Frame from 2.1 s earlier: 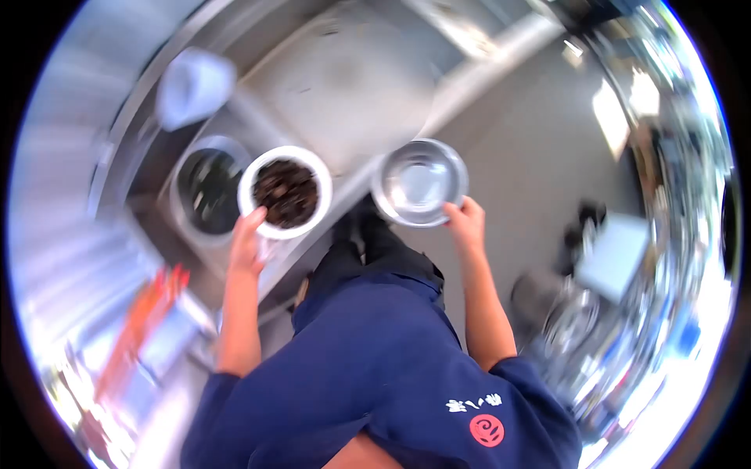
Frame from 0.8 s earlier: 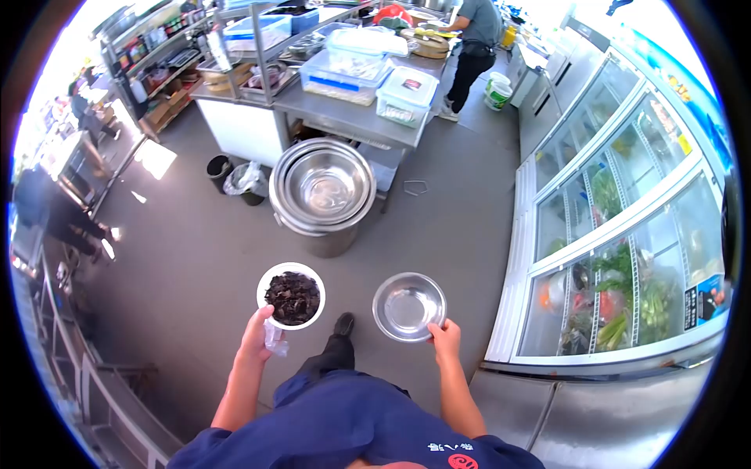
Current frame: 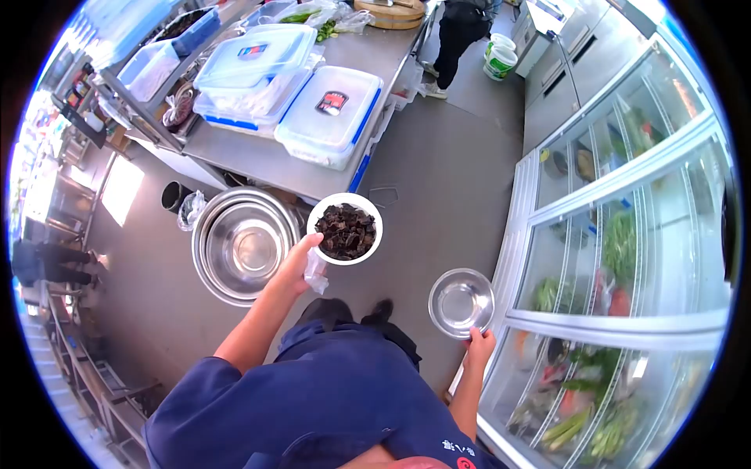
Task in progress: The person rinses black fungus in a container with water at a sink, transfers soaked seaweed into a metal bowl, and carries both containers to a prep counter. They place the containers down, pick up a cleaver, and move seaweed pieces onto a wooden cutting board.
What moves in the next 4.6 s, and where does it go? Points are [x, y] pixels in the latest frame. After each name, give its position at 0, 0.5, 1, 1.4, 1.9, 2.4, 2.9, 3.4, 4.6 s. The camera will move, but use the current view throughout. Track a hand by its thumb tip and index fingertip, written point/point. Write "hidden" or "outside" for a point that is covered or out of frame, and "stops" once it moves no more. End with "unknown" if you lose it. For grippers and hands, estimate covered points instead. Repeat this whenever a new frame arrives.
white tub of black fungus: [345, 229] [409, 87] [386, 54] [366, 49] [366, 49] [366, 49] hidden hidden hidden
small steel bowl: [461, 304] [504, 176] [495, 98] [455, 52] [413, 53] [420, 190] [389, 393] [387, 463] outside
crumpled plastic bag: [316, 272] [401, 119] [394, 72] [375, 65] [422, 72] [450, 217] [434, 370] [411, 442] outside
left hand: [320, 232]/[329, 237] [396, 96]/[398, 102] [385, 60]/[386, 63] [366, 57]/[363, 62] [415, 62]/[412, 68] [441, 214]/[434, 213] [422, 386]/[423, 384] [409, 455]/[409, 454] outside
right hand: [474, 327]/[474, 328] [519, 193]/[520, 195] [511, 105]/[512, 105] [471, 51]/[471, 52] [423, 46]/[422, 47] [387, 116]/[390, 117] [299, 244]/[304, 242] [265, 430]/[268, 427] outside

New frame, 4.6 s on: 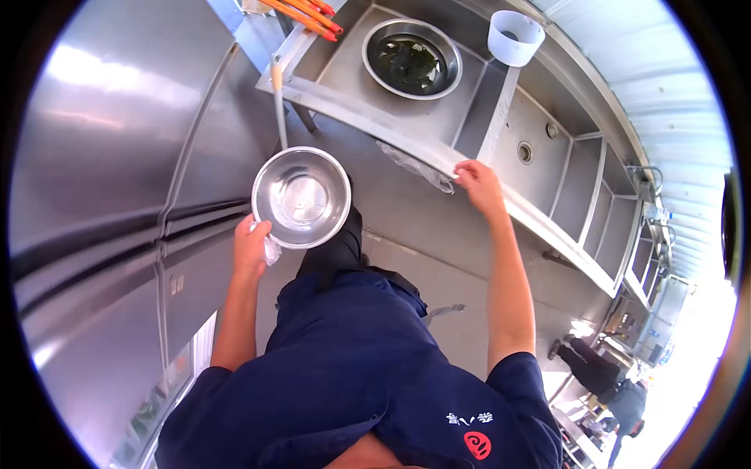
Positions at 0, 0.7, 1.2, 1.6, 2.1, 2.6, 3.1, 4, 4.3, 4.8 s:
small steel bowl: [302, 197] [339, 123] [380, 85] [375, 86] [377, 84] [373, 81] [374, 83] [370, 80] [373, 82] [368, 63]
crumpled plastic bag: [270, 247] [319, 137] [358, 83] [347, 82] [349, 83] [347, 82] [348, 84] [345, 82] [347, 84] [346, 74]
bunch of dark green seaweed: [408, 63] [405, 47] [406, 44] [407, 43] [400, 45] [400, 45] [402, 42] [397, 42] [400, 50] [407, 25]
left hand: [269, 223]/[272, 211] [314, 125]/[311, 124] [356, 79]/[354, 80] [347, 79]/[347, 80] [349, 81]/[352, 81] [346, 80]/[349, 80] [347, 82]/[349, 82] [345, 80]/[347, 80] [345, 82]/[349, 82] [344, 67]/[349, 69]
right hand: [461, 171]/[459, 169] [392, 82]/[391, 73] [399, 76]/[399, 63] [408, 64]/[411, 53] [410, 64]/[418, 54] [411, 75]/[419, 60] [424, 65]/[431, 56] [410, 63]/[410, 56] [400, 65]/[406, 47] [432, 46]/[425, 40]

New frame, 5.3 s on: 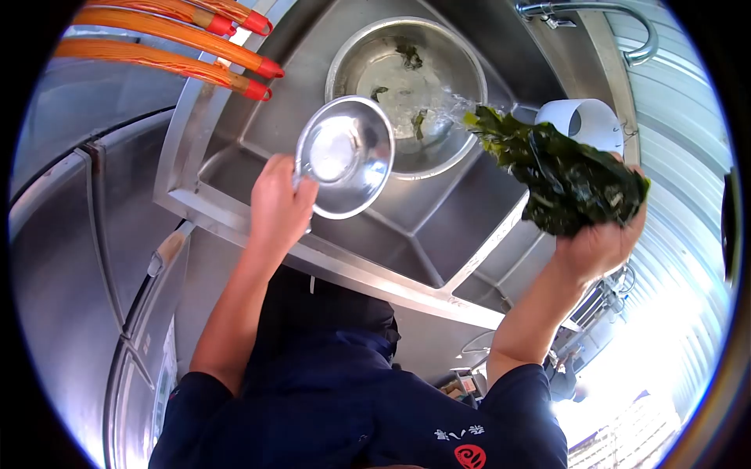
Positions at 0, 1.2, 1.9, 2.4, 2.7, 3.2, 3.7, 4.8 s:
small steel bowl: [345, 157] [335, 191] [343, 189] [344, 184] [349, 166] [358, 161] [351, 172] [465, 211]
crumpled plastic bag: hidden [286, 243] [292, 242] [294, 234] [301, 217] [309, 207] [303, 219] [411, 243]
bunch of dark green seaweed: [566, 174] [343, 185] [349, 184] [352, 177] [358, 157] [368, 153] [362, 163] [438, 191]
left hand: [308, 176]/[301, 172] [288, 212]/[297, 200] [293, 211]/[302, 199] [294, 202]/[304, 190] [302, 186]/[312, 177] [311, 179]/[320, 172] [305, 190]/[314, 180] [419, 239]/[410, 241]
right hand: [595, 197]/[626, 162] [394, 106]/[401, 102] [433, 101]/[437, 101] [427, 82]/[429, 85] [474, 128]/[475, 120] [446, 130]/[442, 117] [416, 102]/[415, 97] [418, 184]/[447, 160]

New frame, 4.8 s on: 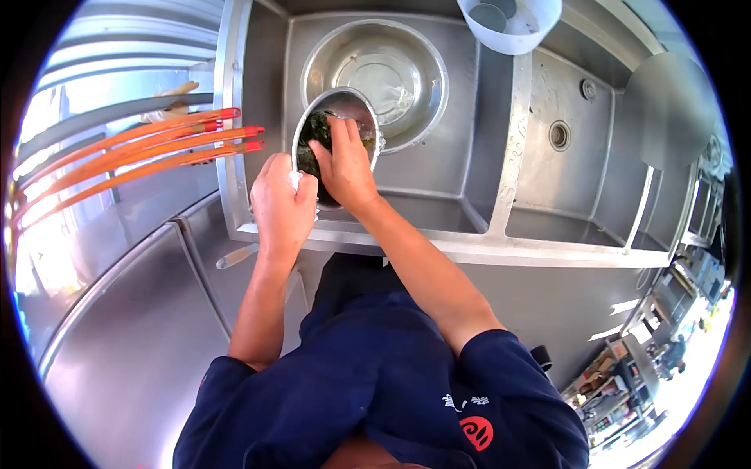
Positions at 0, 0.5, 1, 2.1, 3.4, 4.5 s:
small steel bowl: [336, 141] [373, 117] [422, 193] [465, 445] [392, 468] outside
crumpled plastic bag: [296, 179] [347, 184] [360, 250] [458, 442] [403, 465] outside
bunch of dark green seaweed: [317, 141] [357, 109] [414, 170] [469, 444] [393, 467] outside
left hand: [303, 175]/[293, 178] [347, 173]/[340, 156] [361, 216]/[370, 198] [468, 442]/[471, 441] [401, 466]/[399, 466] outside
right hand: [315, 145]/[329, 118] [335, 119]/[347, 107] [454, 251]/[481, 204] [452, 458]/[462, 459] outside outside

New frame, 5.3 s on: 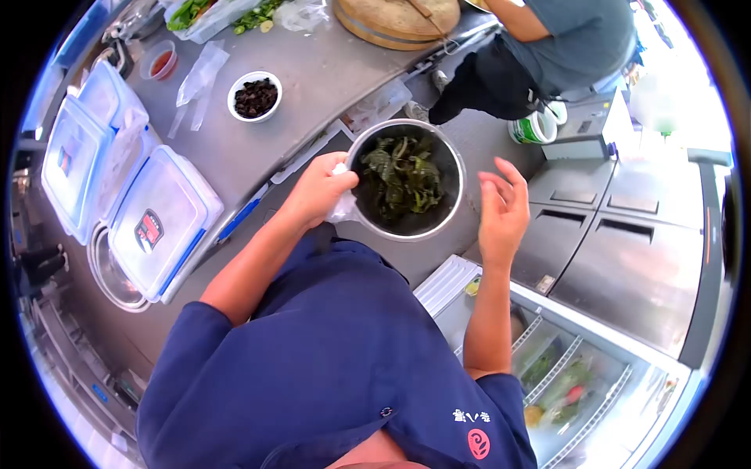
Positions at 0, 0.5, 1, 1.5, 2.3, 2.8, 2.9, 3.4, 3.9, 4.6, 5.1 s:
white tub of black fungus: [255, 97] [255, 97] [259, 100] [464, 120] [601, 131] [596, 71] [592, 58] [541, 2] outside stops
small steel bowl: [406, 179] [430, 133] [471, 147] [552, 177] [607, 154] [606, 89] [604, 75] [589, 29] [574, 1] outside outside
crumpled plastic bag: [341, 203] [293, 145] [260, 134] [464, 144] [598, 131] [599, 77] [596, 66] [551, 14] [544, 2] outside outside
bunch of dark green seaweed: [399, 176] [423, 129] [470, 141] [555, 174] [608, 152] [607, 87] [604, 72] [589, 27] outside outside outside
left hand: [362, 184]/[371, 176] [291, 111]/[299, 119] [250, 118]/[253, 117] [453, 129]/[454, 120] [593, 125]/[590, 124] [591, 71]/[589, 69] [588, 60]/[585, 57] [542, 9]/[538, 6] outside outside outside
right hand: [485, 189]/[496, 167] [450, 162]/[449, 153] [487, 171]/[485, 165] [559, 198]/[558, 195] [611, 166]/[610, 166] [614, 99]/[613, 98] [612, 84]/[611, 84] [598, 36]/[597, 35] [583, 6]/[581, 5] outside outside

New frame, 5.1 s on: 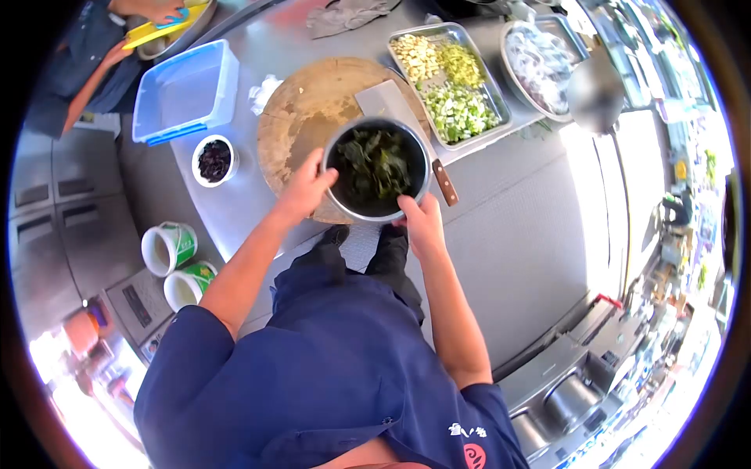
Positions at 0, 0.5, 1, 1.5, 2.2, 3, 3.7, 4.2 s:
small steel bowl: [375, 169] [296, 97] stops
bunch of dark green seaweed: [373, 165] [294, 97] [304, 87] [285, 75] [278, 21] [312, 87] [290, 42] [335, 27]
cleaver with wooden handle: [399, 113] [397, 131] [418, 149] [431, 136] stops
left hand: [342, 174]/[345, 163] [267, 116]/[264, 108] [304, 85]/[294, 79] [264, 56]/[256, 50] outside [304, 102]/[304, 93] [242, 2]/[241, 4] unknown
right hand: [400, 196]/[395, 195] [428, 162]/[432, 169] [452, 177]/[453, 182] [473, 150]/[473, 156] [474, 148]/[478, 151] [471, 154]/[475, 158] stops

